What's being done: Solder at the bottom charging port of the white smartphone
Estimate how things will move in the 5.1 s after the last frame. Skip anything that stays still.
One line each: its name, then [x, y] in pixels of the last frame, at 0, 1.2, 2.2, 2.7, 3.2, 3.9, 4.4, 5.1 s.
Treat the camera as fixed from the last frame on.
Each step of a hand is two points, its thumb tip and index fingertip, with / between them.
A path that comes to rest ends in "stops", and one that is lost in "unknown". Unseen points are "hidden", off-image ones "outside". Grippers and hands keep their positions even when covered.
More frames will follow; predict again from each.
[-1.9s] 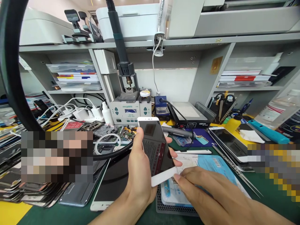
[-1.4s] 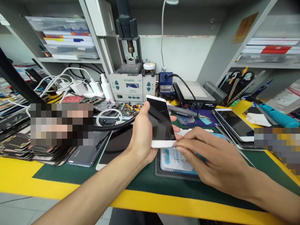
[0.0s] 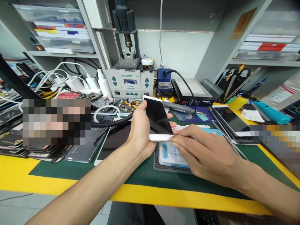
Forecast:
white smartphone with gold back: [158, 118] [158, 120] [159, 120] [150, 111] [148, 115] [139, 176] [161, 154] [180, 134]
thin dark pry blade: [172, 137] [182, 128] [185, 125] [192, 110] [182, 110] hidden hidden hidden
left hand: [148, 102]/[165, 106] [151, 108]/[170, 109] [149, 107]/[169, 109] [151, 102]/[157, 102] [155, 102]/[152, 116] [155, 179]/[152, 155] unknown
right hand: [180, 143]/[174, 148] [184, 128]/[179, 139] [190, 123]/[183, 135] [192, 112]/[190, 116] [180, 112]/[179, 107] unknown

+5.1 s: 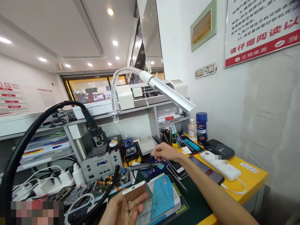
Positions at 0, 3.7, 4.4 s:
white smartphone with gold back: [138, 193] hidden [142, 179]
right hand: [150, 155]/[150, 155] [157, 143]/[155, 145] [156, 144]/[153, 146]

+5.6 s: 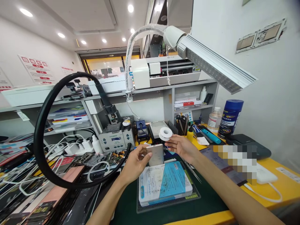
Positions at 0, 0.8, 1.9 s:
white solder wire spool: [165, 134] [169, 132] [140, 177]
left hand: [153, 152]/[152, 150] [146, 147]/[145, 143] [140, 175]/[146, 168]
right hand: [168, 135]/[166, 135] [171, 132]/[167, 133] [155, 180]/[146, 174]

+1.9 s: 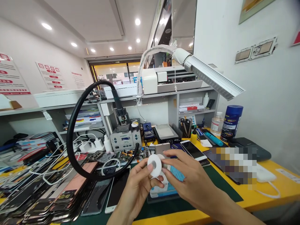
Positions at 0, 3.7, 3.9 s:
white solder wire spool: [155, 166] [130, 157] [128, 156]
left hand: [154, 163]/[159, 159] [129, 152]/[129, 154] [127, 152]/[128, 153]
right hand: [168, 168]/[160, 163] [151, 122]/[151, 122] [157, 119]/[157, 119]

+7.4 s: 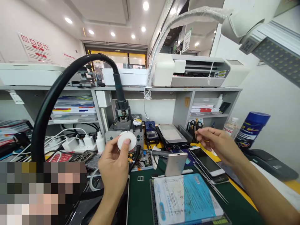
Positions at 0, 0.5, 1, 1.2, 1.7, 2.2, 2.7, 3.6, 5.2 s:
white smartphone with gold back: [176, 165] [176, 165] [167, 166] [167, 166] [169, 167] [169, 164] [167, 175] [168, 174] [166, 172]
white solder wire spool: [127, 141] [130, 143] [131, 144] [133, 144] [137, 145] [136, 145] [137, 146] [138, 146] [129, 144]
left hand: [128, 139]/[125, 136] [131, 141]/[130, 138] [133, 141]/[132, 138] [134, 142]/[133, 139] [139, 143]/[137, 140] [138, 143]/[136, 140] [139, 144]/[137, 141] [140, 144]/[137, 141] [130, 141]/[130, 140]
right hand: [198, 129]/[195, 135] [177, 169]/[178, 167] [169, 169]/[174, 173] [169, 171]/[173, 172] [170, 172]/[174, 175] [169, 168]/[164, 166] [181, 184]/[165, 173] [178, 192]/[168, 173] [150, 126]/[151, 123]

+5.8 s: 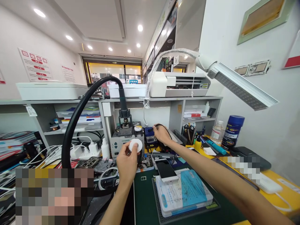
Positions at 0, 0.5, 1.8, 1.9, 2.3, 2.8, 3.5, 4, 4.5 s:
white solder wire spool: [135, 146] [137, 146] [157, 196] [156, 197] [156, 202] [159, 201] [162, 198] stops
corded soldering iron: [155, 128] [181, 128] [182, 146] stops
left hand: [137, 143]/[135, 143] [139, 143]/[136, 142] [157, 196]/[153, 191] [156, 197]/[153, 192] [155, 207]/[155, 199] [160, 198]/[161, 204] [160, 179]/[159, 185] [164, 173]/[163, 178] [158, 166]/[159, 169]
right hand: [151, 127]/[152, 125] [187, 127]/[184, 127] [183, 140]/[179, 141] stops

